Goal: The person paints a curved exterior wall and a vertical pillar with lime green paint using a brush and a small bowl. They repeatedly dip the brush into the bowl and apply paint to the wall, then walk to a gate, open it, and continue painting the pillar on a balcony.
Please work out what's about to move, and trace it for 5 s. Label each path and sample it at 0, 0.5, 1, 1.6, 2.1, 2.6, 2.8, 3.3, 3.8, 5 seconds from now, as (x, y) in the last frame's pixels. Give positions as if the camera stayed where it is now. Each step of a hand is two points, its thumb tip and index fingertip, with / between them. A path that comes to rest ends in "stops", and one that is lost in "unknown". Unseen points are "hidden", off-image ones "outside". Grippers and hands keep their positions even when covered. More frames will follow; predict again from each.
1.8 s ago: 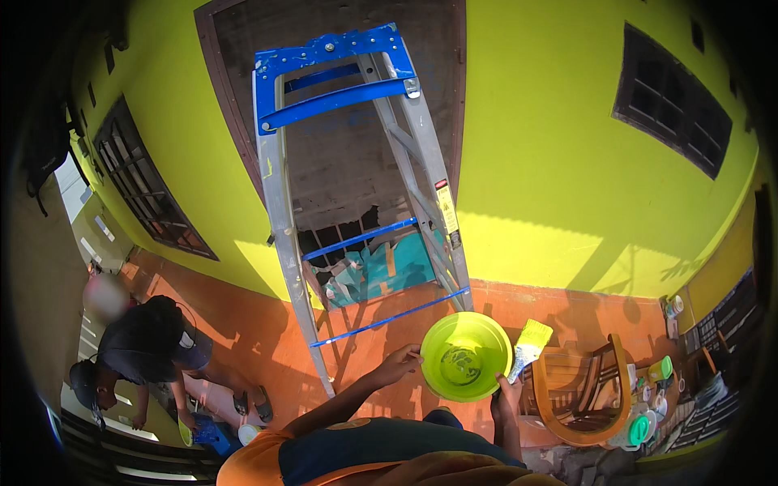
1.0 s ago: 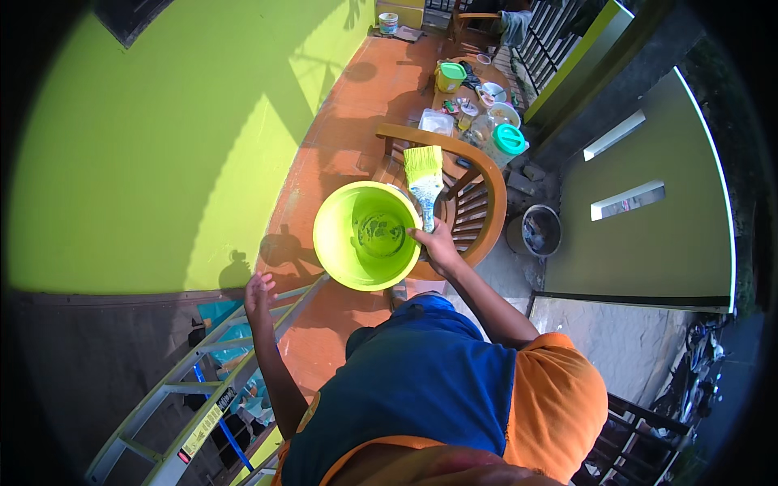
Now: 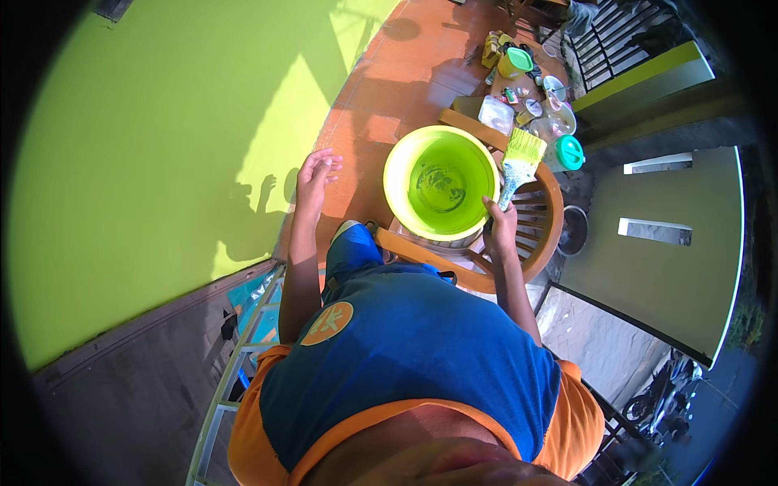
blue paint bucket with lime green interior: (441, 183) (423, 154) (464, 163) (455, 59) (440, 10) outside outside outside outside outside
paintbrush with blue handle: (518, 169) (502, 165) (544, 207) (488, 102) (451, 10) outside outside outside outside outside
left hand: (329, 160)/(333, 154) (357, 114)/(365, 114) (438, 125)/(440, 123) (435, 37)/(428, 31) outside outside outside outside outside outside
right hand: (485, 202)/(487, 189) (459, 184)/(466, 176) (509, 209)/(506, 208) (475, 135)/(483, 136) (466, 21)/(467, 14) outside outside outside outside outside

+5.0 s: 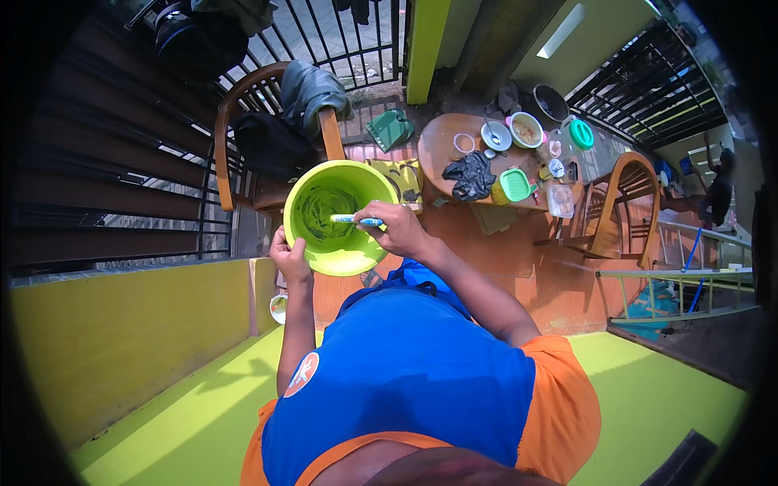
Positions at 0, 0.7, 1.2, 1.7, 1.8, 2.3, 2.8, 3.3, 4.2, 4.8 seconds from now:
blue paint bucket with lime green interior: (340, 217) (397, 136) (388, 97) (373, 71) (374, 72) (366, 77) (347, 78) (346, 79) (352, 81) (356, 81)
paintbrush with blue handle: (348, 219) (433, 144) (434, 108) (414, 84) (426, 86) (454, 24) outside outside outside outside
left hand: (302, 233)/(297, 235) (356, 147)/(352, 149) (351, 102)/(347, 104) (339, 74)/(336, 74) (341, 76)/(338, 75) (334, 86)/(334, 82) (315, 89)/(315, 84) (315, 90)/(314, 84) (320, 89)/(319, 86) (324, 89)/(322, 85)
right hand: (365, 229)/(360, 221) (470, 143)/(469, 140) (468, 124)/(464, 121) (441, 107)/(436, 105) (447, 111)/(441, 107) (471, 35)/(470, 35) outside outside outside outside

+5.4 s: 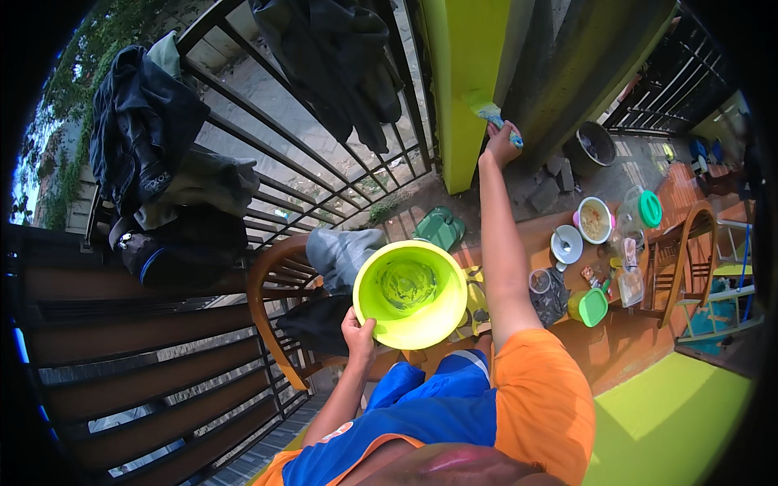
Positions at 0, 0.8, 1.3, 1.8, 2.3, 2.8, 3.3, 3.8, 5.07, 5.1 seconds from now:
blue paint bucket with lime green interior: (410, 294) (412, 293) (420, 294) (417, 293) (402, 302) (400, 307) (414, 307) (428, 301) (413, 307) (412, 303)
paintbrush with blue handle: (491, 114) (517, 65) (524, 21) outside (483, 128) (487, 102) (485, 182) (502, 133) (496, 63) (498, 36)
left hand: (372, 317)/(370, 309) (375, 316)/(371, 307) (383, 316)/(379, 310) (378, 316)/(375, 308) (366, 326)/(362, 313) (364, 330)/(360, 315) (378, 328)/(376, 312) (394, 321)/(391, 307) (373, 332)/(369, 319) (373, 332)/(369, 319)
right hand: (507, 121)/(503, 119) (530, 65)/(530, 64) (537, 38)/(537, 32) outside (495, 132)/(491, 131) (505, 117)/(503, 113) (495, 183)/(493, 183) (513, 143)/(511, 138) (516, 65)/(512, 64) (520, 43)/(515, 41)

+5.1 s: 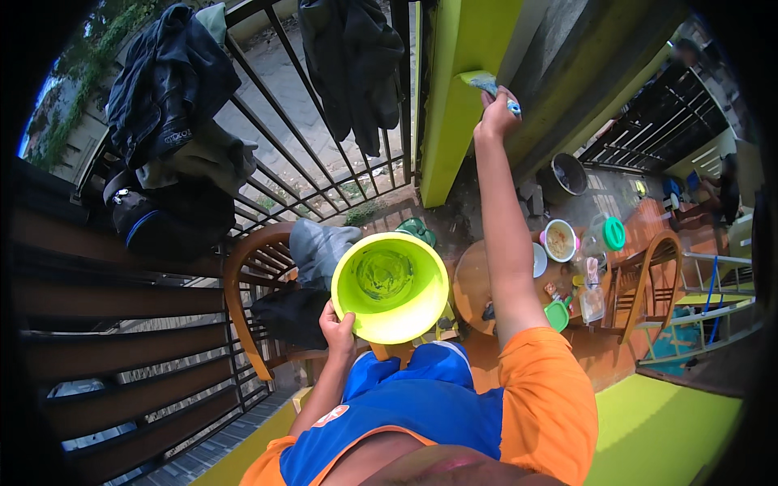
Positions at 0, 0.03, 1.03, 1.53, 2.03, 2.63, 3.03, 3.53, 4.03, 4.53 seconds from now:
blue paint bucket with lime green interior: (390, 288) (389, 284) (363, 316) (400, 282) (427, 282) (398, 294) (385, 284) (383, 270) stops
paintbrush with blue handle: (486, 85) (493, 63) (447, 163) (515, 249) (419, 247) (385, 287) (382, 285) (371, 275) (367, 264) (386, 259)
left hand: (351, 309)/(348, 296) (351, 308)/(348, 295) (329, 336)/(325, 321) (356, 295)/(346, 301) (377, 287)/(360, 290) (350, 298)/(334, 300) (343, 293)/(336, 290) (335, 281)/(331, 273) (334, 282)/(335, 265) (338, 286)/(332, 280)
right hand: (503, 89)/(500, 88) (509, 71)/(506, 69) (458, 166)/(455, 166) (552, 258)/(551, 248) (423, 250)/(415, 240) (409, 297)/(388, 295) (404, 297)/(389, 294) (379, 276)/(374, 272) (373, 268)/(368, 263) (392, 263)/(385, 258)

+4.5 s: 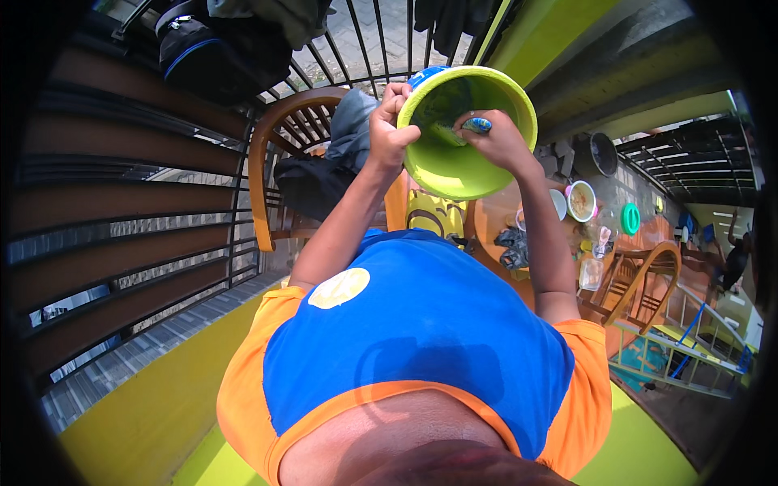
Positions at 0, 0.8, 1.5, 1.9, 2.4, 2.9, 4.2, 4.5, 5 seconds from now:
blue paint bucket with lime green interior: (466, 132) (463, 137) (479, 153) (448, 158) (434, 181) (439, 178) stops
paintbrush with blue handle: (459, 130) (463, 126) (505, 156) (526, 148) (516, 123) (534, 98) (549, 73) (586, 63) (497, 112)
left hand: (416, 133)/(411, 125) (415, 130)/(410, 126) (441, 141)/(435, 139) (411, 146)/(408, 147) (410, 171)/(407, 169) (412, 175)/(410, 172) stops
right hand: (465, 135)/(459, 129) (486, 129)/(485, 122) (533, 172)/(531, 168) (550, 176)/(543, 169) (525, 135)/(523, 134) (543, 114)/(542, 112) (560, 88)/(560, 85) (593, 75)/(593, 71) (505, 117)/(503, 116)

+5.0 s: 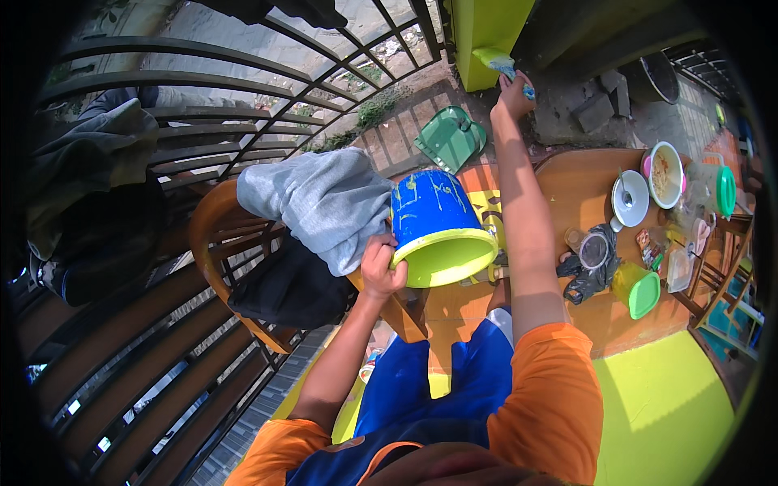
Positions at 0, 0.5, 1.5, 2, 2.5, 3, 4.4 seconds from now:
paintbrush with blue handle: (503, 67) (516, 37) (503, 61) (513, 64) (516, 72) (526, 50) (507, 58)
right hand: (520, 71)/(517, 70) (542, 56)/(536, 51) (520, 78)/(518, 78) (528, 71)/(525, 70) (530, 80)/(528, 79) (545, 56)/(542, 55) (526, 67)/(522, 65)

